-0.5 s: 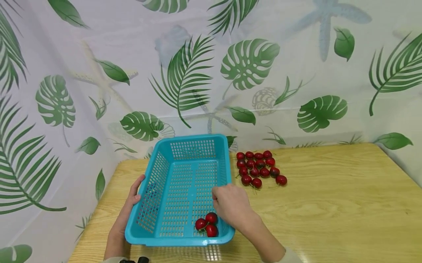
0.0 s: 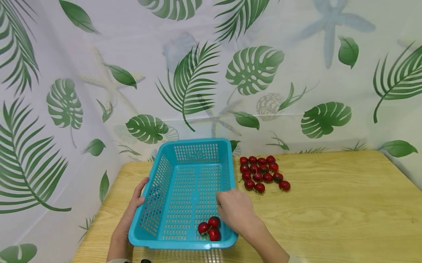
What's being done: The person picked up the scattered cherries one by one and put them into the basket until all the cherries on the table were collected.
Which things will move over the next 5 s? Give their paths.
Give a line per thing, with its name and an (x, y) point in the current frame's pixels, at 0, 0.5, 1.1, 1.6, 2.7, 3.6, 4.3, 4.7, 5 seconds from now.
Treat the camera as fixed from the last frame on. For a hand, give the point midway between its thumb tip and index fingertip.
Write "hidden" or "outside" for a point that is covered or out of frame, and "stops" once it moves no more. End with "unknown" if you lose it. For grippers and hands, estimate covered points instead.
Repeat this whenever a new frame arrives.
right hand: (227, 201) (230, 187) (271, 180) (276, 184) (276, 185) (279, 187) (283, 185) (280, 183) (277, 180)

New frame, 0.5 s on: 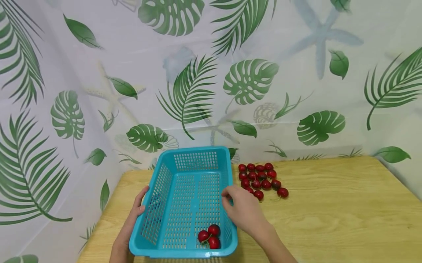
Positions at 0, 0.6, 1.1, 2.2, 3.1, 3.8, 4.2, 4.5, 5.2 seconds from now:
red cherry: (282, 193) (282, 193) (282, 193) (282, 193) (282, 187) hidden hidden hidden (261, 180)
right hand: (229, 193) (270, 186) (275, 190) (274, 191) (278, 193) (281, 191) (279, 189) (275, 186) (259, 187)

